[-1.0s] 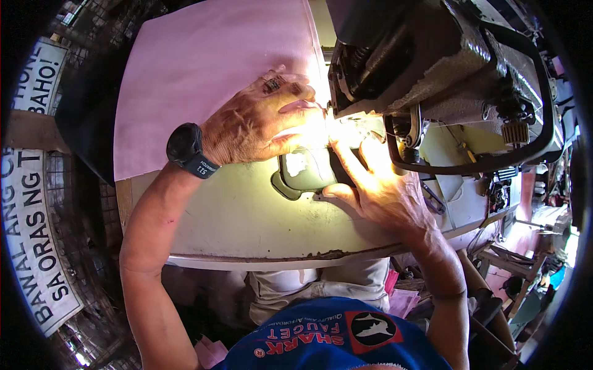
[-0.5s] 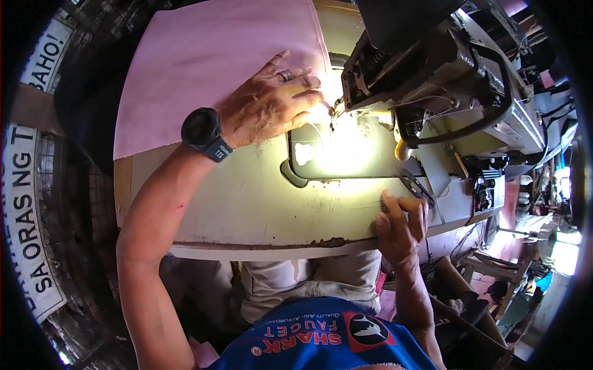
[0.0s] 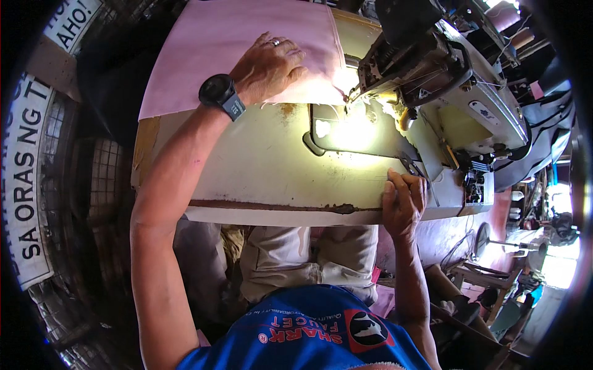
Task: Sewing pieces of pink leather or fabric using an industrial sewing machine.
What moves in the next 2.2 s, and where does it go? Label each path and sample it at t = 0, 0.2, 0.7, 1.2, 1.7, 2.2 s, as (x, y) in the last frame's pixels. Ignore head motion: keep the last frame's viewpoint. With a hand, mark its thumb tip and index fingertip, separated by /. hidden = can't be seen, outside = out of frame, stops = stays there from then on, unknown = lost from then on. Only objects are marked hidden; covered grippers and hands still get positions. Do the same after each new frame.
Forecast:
left hand: (304, 70)/(302, 54) (289, 61)/(286, 48) (291, 64)/(290, 49) (295, 68)/(303, 55) (332, 70)/(343, 70) (341, 69)/(344, 66)
right hand: (390, 185)/(393, 172) (393, 183)/(396, 172) (399, 180)/(406, 162) (494, 167)/(508, 158) (525, 132)/(526, 122) (516, 161)/(522, 153)

